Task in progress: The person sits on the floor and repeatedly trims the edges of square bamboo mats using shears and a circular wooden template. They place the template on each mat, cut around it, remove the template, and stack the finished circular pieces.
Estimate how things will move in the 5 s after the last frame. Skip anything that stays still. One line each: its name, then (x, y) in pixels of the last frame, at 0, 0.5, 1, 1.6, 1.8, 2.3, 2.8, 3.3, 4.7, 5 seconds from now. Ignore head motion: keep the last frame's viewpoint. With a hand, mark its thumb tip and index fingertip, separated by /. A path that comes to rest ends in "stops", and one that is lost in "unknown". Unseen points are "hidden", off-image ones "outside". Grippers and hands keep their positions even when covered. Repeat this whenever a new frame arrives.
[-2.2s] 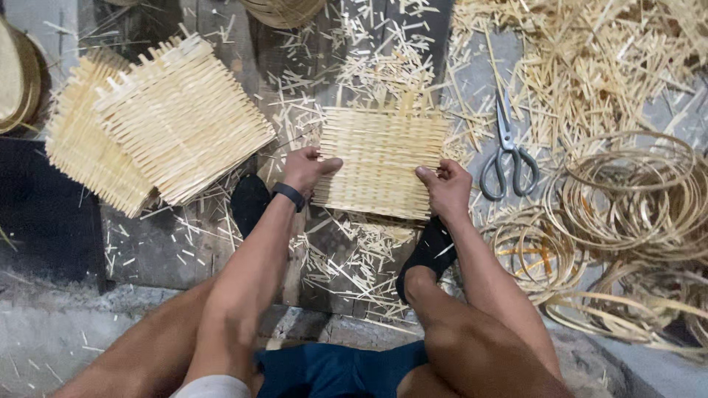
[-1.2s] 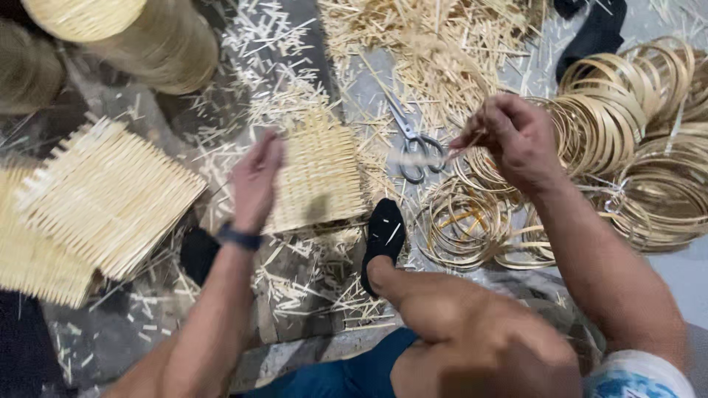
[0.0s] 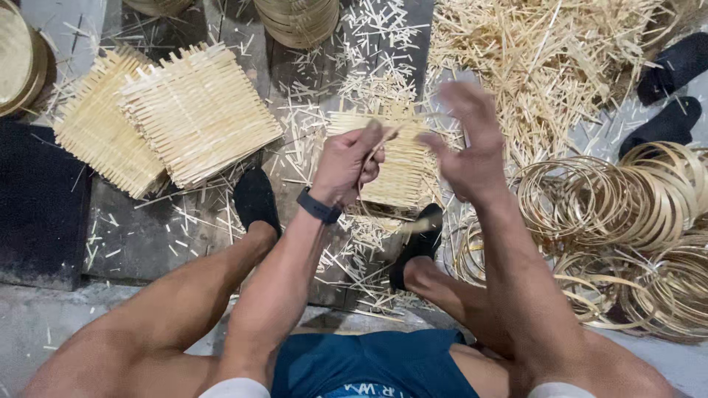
thin bamboo hoop: (400, 182) (415, 231) (407, 204) (387, 167) (379, 146) (363, 157) (363, 152) (363, 154) (381, 170) (380, 177)
left hand: (373, 126)/(392, 137) (377, 100)/(374, 161) (353, 101)/(374, 149) (342, 100)/(333, 120) (323, 101)/(329, 116) (326, 147)/(321, 143) (326, 142)/(319, 139) (327, 143)/(320, 141) (371, 127)/(368, 129) (381, 126)/(379, 124)
right hand: (423, 132)/(445, 103) (386, 160)/(386, 156) (399, 134)/(407, 125) (454, 119)/(448, 149) (432, 134)/(426, 136) (401, 155)/(405, 151) (401, 153)/(405, 149) (402, 156)/(407, 153) (358, 209)/(355, 224) (364, 210)/(362, 225)

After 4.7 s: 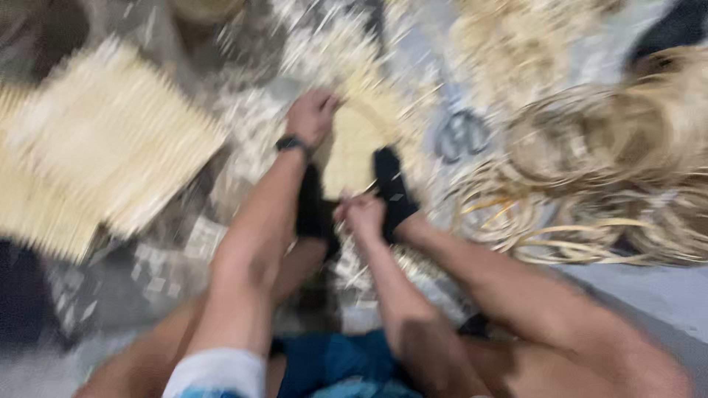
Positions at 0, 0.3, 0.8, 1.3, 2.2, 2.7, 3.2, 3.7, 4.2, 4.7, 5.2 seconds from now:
square woven bamboo mat: (356, 144) (356, 144) (356, 144) (358, 154) (348, 158) (337, 161) (354, 200) (328, 233) (331, 210) stops
thin bamboo hoop: (360, 146) (359, 156) (365, 152) (358, 152) (348, 161) (337, 161) hidden hidden hidden hidden hidden
left hand: (335, 100)/(333, 101) (345, 98)/(343, 93) (347, 106)/(350, 103) (339, 108)/(339, 104) (340, 103)/(332, 113) (353, 140)/(335, 111) (335, 186)/(340, 174) (339, 274)/(342, 261) (303, 243)/(284, 237) (305, 240)/(298, 238) (313, 235)/(292, 247)
right hand: (344, 194)/(344, 210) (351, 193)/(352, 209) (374, 155)/(379, 159) (352, 110)/(352, 112) (360, 104)/(367, 121) (415, 92)/(413, 91) (453, 183)/(465, 188) (395, 204)/(392, 216) (327, 252)/(313, 199) (327, 247)/(309, 194) (314, 242)/(318, 193)

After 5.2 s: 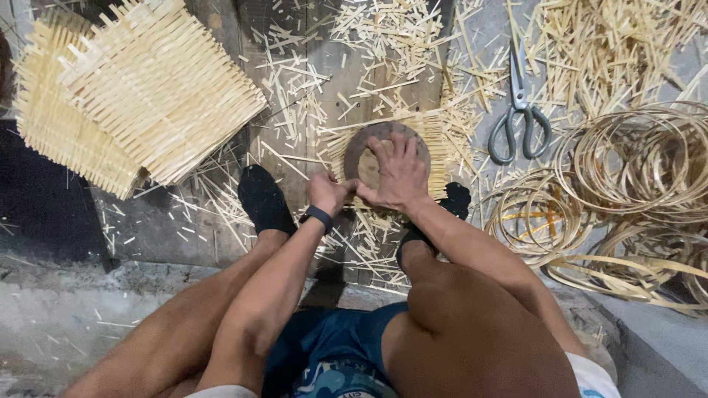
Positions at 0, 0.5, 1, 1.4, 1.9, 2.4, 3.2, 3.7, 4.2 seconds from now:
square woven bamboo mat: (386, 161) (394, 161) (402, 162) (400, 167) (397, 167) (400, 167) (394, 173) (390, 175) (394, 168)
left hand: (358, 182)/(336, 190) (372, 136)/(366, 109) (384, 136)/(393, 114) (395, 154)/(392, 125) (392, 147)/(396, 130) (402, 155)/(400, 129) (395, 144)/(402, 128) (381, 138)/(385, 124) (377, 130)/(369, 120)
right hand: (361, 187)/(374, 140) (374, 179)/(379, 139) (419, 168)/(442, 152) (416, 173)/(437, 155) (414, 173)/(433, 157) (415, 175)/(432, 157) (417, 170)/(432, 168) (418, 173)/(432, 169) (420, 176)/(434, 177)

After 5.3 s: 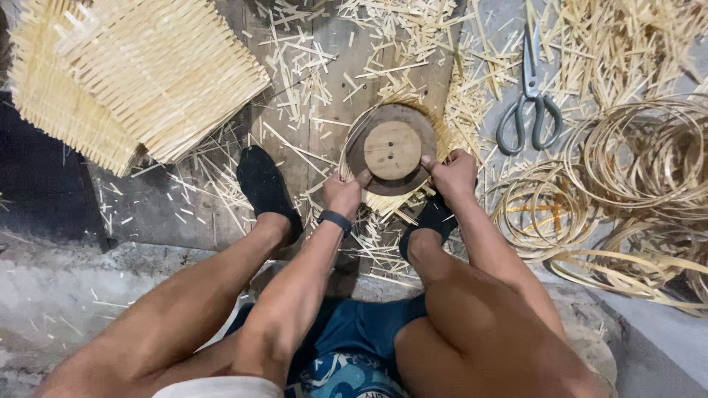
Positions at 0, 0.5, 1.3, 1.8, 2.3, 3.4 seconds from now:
square woven bamboo mat: (392, 153) (385, 144) (387, 143) (389, 145) (396, 135) (412, 159)
round wooden template: (392, 149) (385, 140) (386, 143) (385, 144) (393, 133) (406, 159)
left hand: (370, 172)/(356, 172) (363, 171)/(350, 180) (358, 163)/(336, 167) (314, 146)/(300, 142) (347, 127)/(324, 109) (402, 188)/(425, 161)
right hand: (424, 159)/(442, 167) (419, 152)/(441, 165) (416, 157)/(441, 153) (359, 171)/(347, 128) (365, 154)/(362, 114) (462, 165)/(454, 148)

